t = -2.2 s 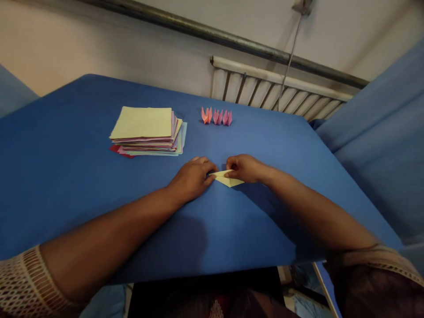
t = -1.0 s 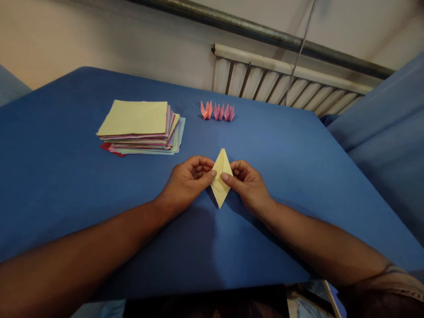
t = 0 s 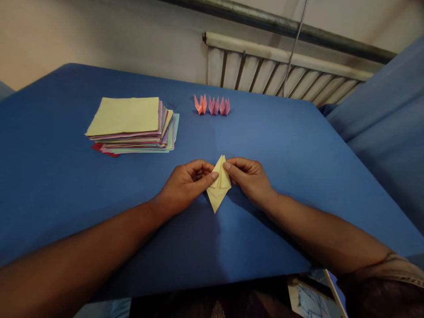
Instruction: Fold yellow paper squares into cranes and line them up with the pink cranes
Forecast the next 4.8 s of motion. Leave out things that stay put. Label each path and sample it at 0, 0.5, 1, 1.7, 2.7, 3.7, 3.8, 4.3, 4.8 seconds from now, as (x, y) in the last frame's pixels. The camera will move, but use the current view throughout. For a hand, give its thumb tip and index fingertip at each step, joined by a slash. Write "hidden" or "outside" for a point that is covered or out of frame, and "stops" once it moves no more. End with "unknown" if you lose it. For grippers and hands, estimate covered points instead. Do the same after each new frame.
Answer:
folded yellow origami paper: (219, 184) (215, 189) (214, 192) (215, 194) (216, 201) (216, 183) (215, 183) (217, 177) (217, 169)
left hand: (222, 175)/(217, 177) (222, 172)/(216, 177) (220, 169)/(216, 178) (225, 181)/(216, 178) (225, 187)/(218, 186) (221, 178)/(211, 165) (221, 177)/(209, 166) (215, 173)/(214, 169) (216, 177)/(216, 166)
right hand: (222, 164)/(221, 172) (218, 169)/(223, 173) (217, 169)/(223, 172) (218, 170)/(224, 174) (223, 168)/(225, 178) (215, 174)/(223, 176) (215, 174)/(224, 176) (220, 173)/(224, 167) (217, 177)/(220, 164)

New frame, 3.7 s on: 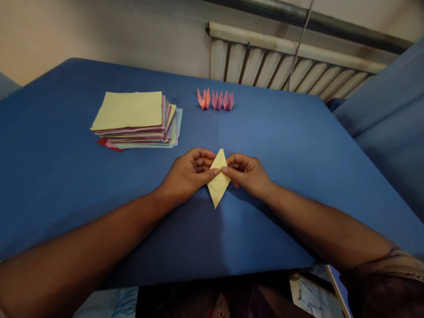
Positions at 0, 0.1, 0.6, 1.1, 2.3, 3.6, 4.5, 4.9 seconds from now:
folded yellow origami paper: (219, 178) (218, 177) (220, 172) (219, 164) (218, 170) stops
left hand: (224, 172)/(214, 159) (223, 171)/(212, 160) (218, 167)/(217, 164) (219, 171)/(219, 161) (212, 166)/(214, 163) (209, 174)/(215, 172) (211, 177)/(216, 169) (213, 177)/(215, 169)
right hand: (218, 168)/(226, 171) (217, 168)/(226, 170) (223, 167)/(227, 162) (220, 171)/(223, 159) (225, 166)/(226, 169) (232, 176)/(220, 168) (234, 177)/(227, 173) (233, 177)/(225, 168)

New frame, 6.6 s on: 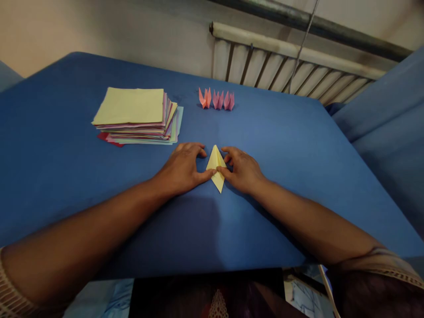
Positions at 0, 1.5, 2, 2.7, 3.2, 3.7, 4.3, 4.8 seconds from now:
folded yellow origami paper: (217, 168) (215, 153) (210, 153) (212, 155) (210, 158) (208, 154) (220, 158) (214, 169)
left hand: (214, 172)/(207, 158) (209, 156)/(202, 135) (208, 155)/(208, 147) (216, 166)/(213, 152) (217, 172)/(213, 151) (211, 157)/(211, 143) (212, 162)/(208, 135) (212, 165)/(210, 163)
right hand: (220, 168)/(219, 150) (230, 147)/(232, 161) (222, 157)/(224, 163) (220, 158)/(227, 169) (220, 160)/(227, 172) (215, 163)/(216, 158) (221, 162)/(221, 149) (219, 168)/(215, 162)

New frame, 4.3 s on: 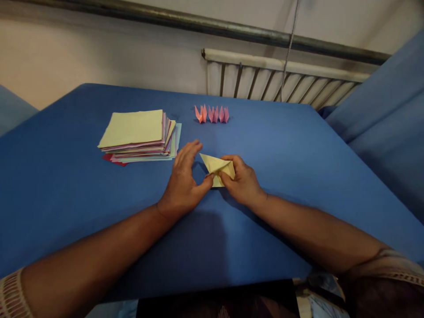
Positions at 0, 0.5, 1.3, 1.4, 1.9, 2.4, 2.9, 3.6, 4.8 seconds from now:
folded yellow origami paper: (219, 170) (214, 181) (214, 181) (213, 181) (215, 186) (216, 189) (214, 180) (215, 200) (212, 187)
left hand: (211, 175)/(206, 149) (212, 177)/(210, 176) (206, 178)/(208, 176) (207, 177)/(208, 177) (213, 183)/(214, 174) (214, 185)/(214, 167) (202, 164)/(207, 164) (214, 187)/(214, 187) (224, 191)/(224, 187)
right hand: (221, 174)/(220, 161) (219, 179)/(215, 173) (223, 179)/(214, 168) (224, 180)/(214, 169) (223, 188)/(213, 173) (215, 179)/(219, 186) (221, 171)/(223, 178) (217, 187)/(218, 192) (221, 177)/(225, 187)

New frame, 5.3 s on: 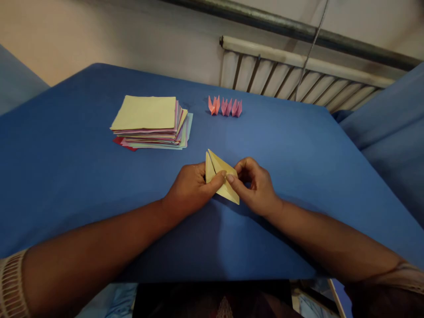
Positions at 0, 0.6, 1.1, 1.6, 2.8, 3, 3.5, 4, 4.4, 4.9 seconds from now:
folded yellow origami paper: (222, 177) (218, 174) (223, 180) (222, 187) (221, 182) (226, 184) stops
left hand: (226, 174)/(226, 178) (225, 175)/(225, 183) (226, 171)/(225, 186) (231, 173)/(225, 181) (220, 181)/(225, 170) (222, 188)/(225, 188) (220, 187)/(227, 183) (232, 188)/(230, 182) (230, 190)/(225, 182) (230, 189)/(225, 182)
right hand: (228, 178)/(237, 178) (228, 184)/(229, 181) (227, 171)/(233, 179) (228, 174)/(233, 182) (230, 177)/(230, 180) (231, 177)/(231, 180) (246, 172)/(250, 175) (243, 182)/(246, 179) (252, 197)/(239, 186) (249, 197)/(237, 187)

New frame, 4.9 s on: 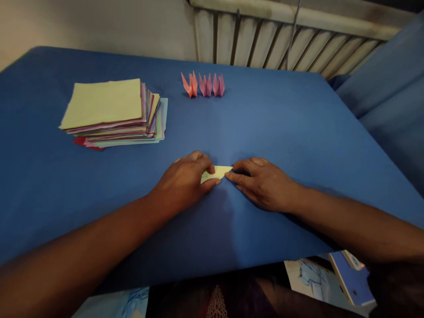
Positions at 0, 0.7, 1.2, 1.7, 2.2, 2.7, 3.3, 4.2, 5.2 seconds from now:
left hand: (218, 181)/(212, 174) (219, 180)/(213, 176) (217, 176)/(211, 180) (216, 176)/(210, 179) (216, 176)/(209, 180) (213, 175)/(208, 179) (213, 174)/(209, 170) (211, 173)/(210, 175) (209, 178)/(210, 179)
right hand: (238, 187)/(225, 177) (238, 188)/(225, 177) (238, 187)/(226, 175) (238, 188)/(224, 177) (237, 188)/(222, 177) (234, 187)/(222, 174) (229, 191)/(218, 177) (233, 188)/(224, 173) (234, 184)/(233, 170)

